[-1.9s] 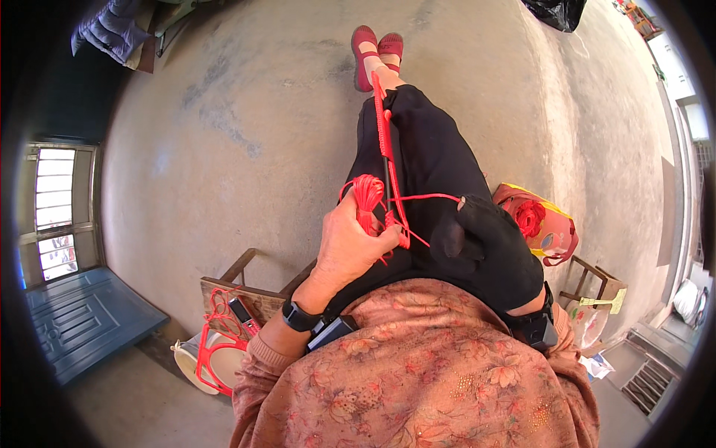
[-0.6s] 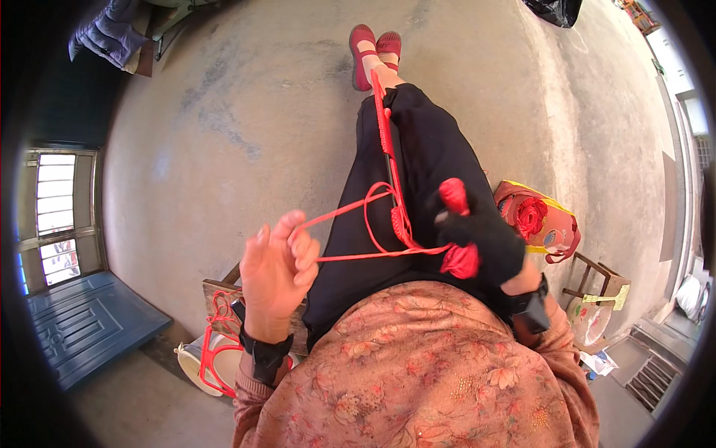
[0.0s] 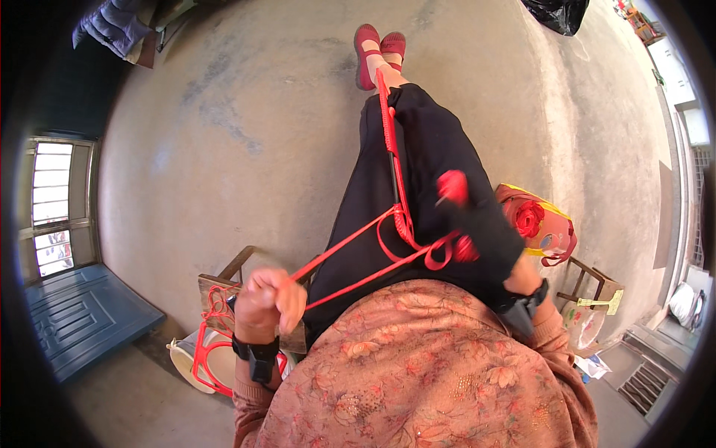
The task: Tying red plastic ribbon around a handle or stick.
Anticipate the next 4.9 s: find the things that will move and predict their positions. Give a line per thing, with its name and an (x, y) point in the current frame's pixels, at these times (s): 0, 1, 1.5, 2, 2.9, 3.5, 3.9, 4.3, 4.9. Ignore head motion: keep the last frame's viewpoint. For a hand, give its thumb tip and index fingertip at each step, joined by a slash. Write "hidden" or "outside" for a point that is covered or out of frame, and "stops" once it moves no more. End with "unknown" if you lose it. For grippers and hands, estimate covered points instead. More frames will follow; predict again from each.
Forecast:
bundle of red plastic ribbon: (458, 215) (234, 191) (341, 206) (319, 181) (552, 236) (445, 226) (450, 180) (359, 197) (250, 202)
left hand: (263, 295)/(283, 303) (190, 192)/(214, 156) (361, 208)/(349, 185) (328, 194)/(316, 170) (280, 173)/(335, 161) (309, 270)/(324, 286) (383, 197)/(390, 182) (341, 191)/(347, 180) (236, 200)/(239, 177)
right hand: (444, 208)/(451, 183) (396, 161)/(410, 121) (479, 207)/(468, 226) (470, 163)/(470, 152) (497, 213)/(475, 188) (427, 211)/(423, 199) (440, 180)/(446, 162) (443, 174)/(438, 164) (442, 173)/(434, 185)

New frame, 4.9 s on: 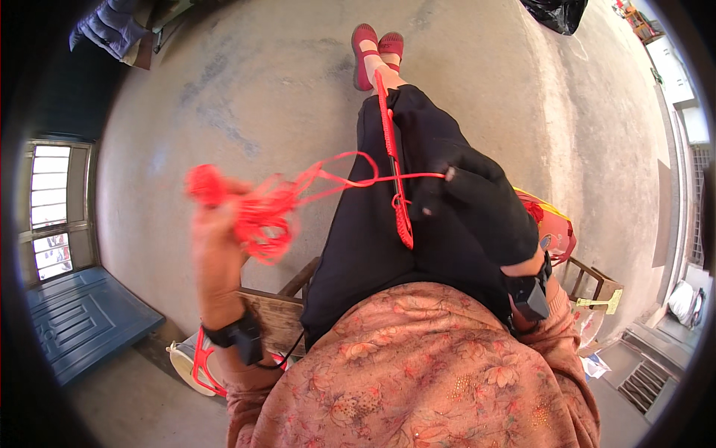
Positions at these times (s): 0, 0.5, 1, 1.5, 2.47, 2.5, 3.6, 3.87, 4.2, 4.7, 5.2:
bundle of red plastic ribbon: (246, 209) (355, 212) (343, 195) (523, 230) (516, 204) (527, 198) (199, 236) (113, 268) (367, 204) (346, 184) (471, 179)
left hand: (232, 208)/(235, 184) (363, 213)/(353, 192) (369, 209)/(376, 192) (382, 191)/(424, 176) (340, 258)/(346, 274) (336, 258)/(345, 273) (153, 202)/(168, 204) (60, 249)/(65, 243) (390, 217)/(373, 195) (344, 203)/(342, 186) (381, 189)/(394, 164)
right hand: (442, 179)/(433, 191) (461, 190)/(457, 187) (413, 204)/(409, 192) (522, 177)/(525, 142) (514, 165)/(498, 158) (528, 161)/(513, 152) (408, 180)/(417, 127) (390, 189)/(386, 180) (475, 202)/(450, 218) (462, 176)/(458, 162) (476, 183)/(466, 160)

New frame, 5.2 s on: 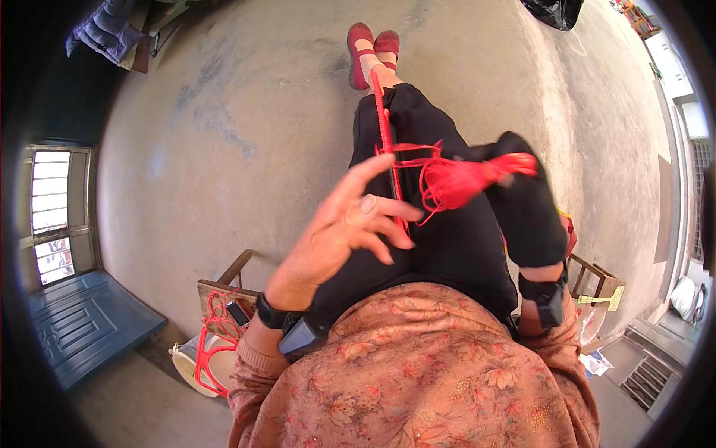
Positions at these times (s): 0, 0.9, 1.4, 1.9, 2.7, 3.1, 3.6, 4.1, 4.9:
bundle of red plastic ribbon: (468, 178) (406, 235) (395, 242) (393, 250) (416, 236) (486, 199) (423, 202) (388, 221) (359, 197)
ribbon-wrapped clothes hanger: (389, 158) (386, 163) (383, 165) (379, 171) (385, 170) (390, 166) stops
left hand: (375, 190)/(389, 164) (292, 307)/(299, 308) (378, 198)/(389, 209) (378, 217)/(387, 231) (365, 241)/(373, 257) (335, 274)/(345, 295) (379, 212)/(385, 198) (382, 218)/(381, 211) (342, 202)/(350, 185)
right hand: (473, 182)/(462, 159) (387, 251)/(399, 223) (391, 254)/(388, 225) (395, 259)/(386, 232) (387, 222)/(392, 237) (499, 173)/(485, 170) (428, 211)/(428, 189) (428, 246)/(412, 180) (523, 305)/(521, 266)

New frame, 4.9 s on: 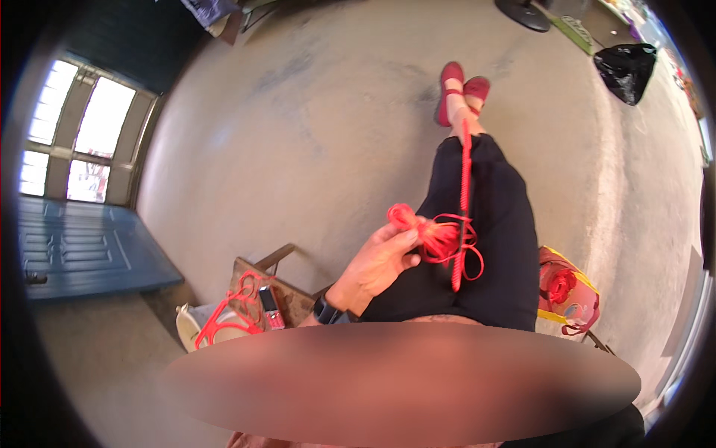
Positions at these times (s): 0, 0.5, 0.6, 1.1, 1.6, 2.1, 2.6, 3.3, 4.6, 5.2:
bundle of red plastic ribbon: (425, 232) (350, 234) (309, 249) (257, 226) (426, 246) (423, 245) (554, 358) (491, 284) (331, 243) (429, 242)
left hand: (410, 233)/(419, 219) (325, 208)/(354, 202) (281, 216)/(318, 215) (243, 218)/(250, 191) (435, 265)/(427, 238) (429, 251)/(437, 241) (398, 209)/(450, 213) (353, 298)/(367, 306) (309, 226)/(328, 213) (441, 266)/(434, 233)
right hand: (540, 358)/(547, 324) (475, 299)/(485, 261) (477, 289)/(487, 250) (503, 262)/(499, 266) (528, 261)/(521, 255) (461, 263)/(463, 250) (569, 296)/(549, 264) (478, 261)/(470, 261) (460, 241)/(475, 190) (502, 266)/(498, 276)

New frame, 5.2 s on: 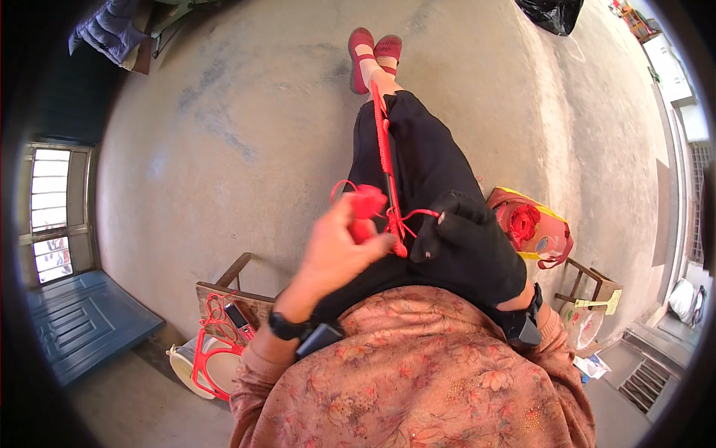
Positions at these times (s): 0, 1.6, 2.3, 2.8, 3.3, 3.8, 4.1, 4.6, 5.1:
bundle of red plastic ribbon: (364, 211) (418, 249) (490, 195) (375, 214) (212, 249) (303, 216) (375, 215) (348, 212) (532, 345)
left hand: (382, 233)/(367, 200) (314, 226)/(343, 230) (324, 203)/(346, 187) (381, 219)/(379, 210) (155, 221)/(181, 201) (312, 211)/(304, 186) (397, 236)/(374, 205) (371, 226)/(377, 209) (342, 184)/(399, 175)
right hand: (441, 218)/(439, 231) (404, 237)/(400, 224) (488, 187)/(483, 167) (401, 226)/(395, 186) (410, 187)/(422, 138) (435, 210)/(431, 221) (451, 233)/(448, 236) (408, 222)/(404, 204) (478, 208)/(472, 192)

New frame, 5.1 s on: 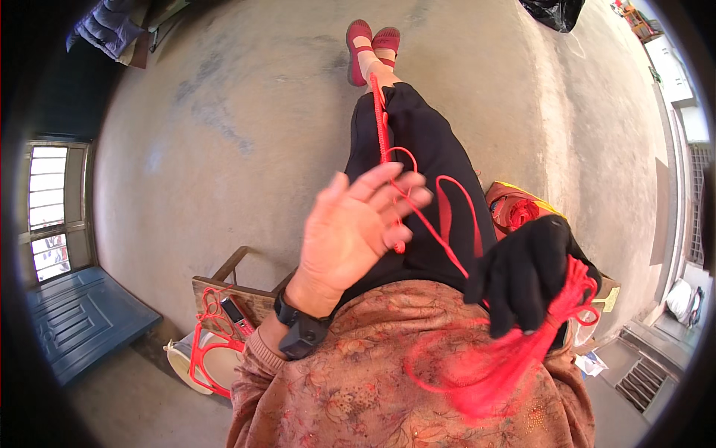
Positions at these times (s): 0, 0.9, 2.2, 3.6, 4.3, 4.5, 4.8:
bundle of red plastic ribbon: (531, 342) (459, 218) (163, 219) (484, 212) (413, 245) (414, 246) (494, 206)
left hand: (340, 176)/(397, 167) (266, 245)/(290, 243) (150, 210)/(151, 179) (366, 198)/(403, 175) (316, 247)/(333, 245) (323, 264)/(331, 270) (296, 250)/(311, 250)
right hand: (478, 202)/(472, 186) (451, 188)/(447, 190) (397, 185)/(390, 180) (534, 214)/(516, 187) (382, 238)/(388, 232) (385, 237)/(388, 231) (521, 160)/(505, 159)

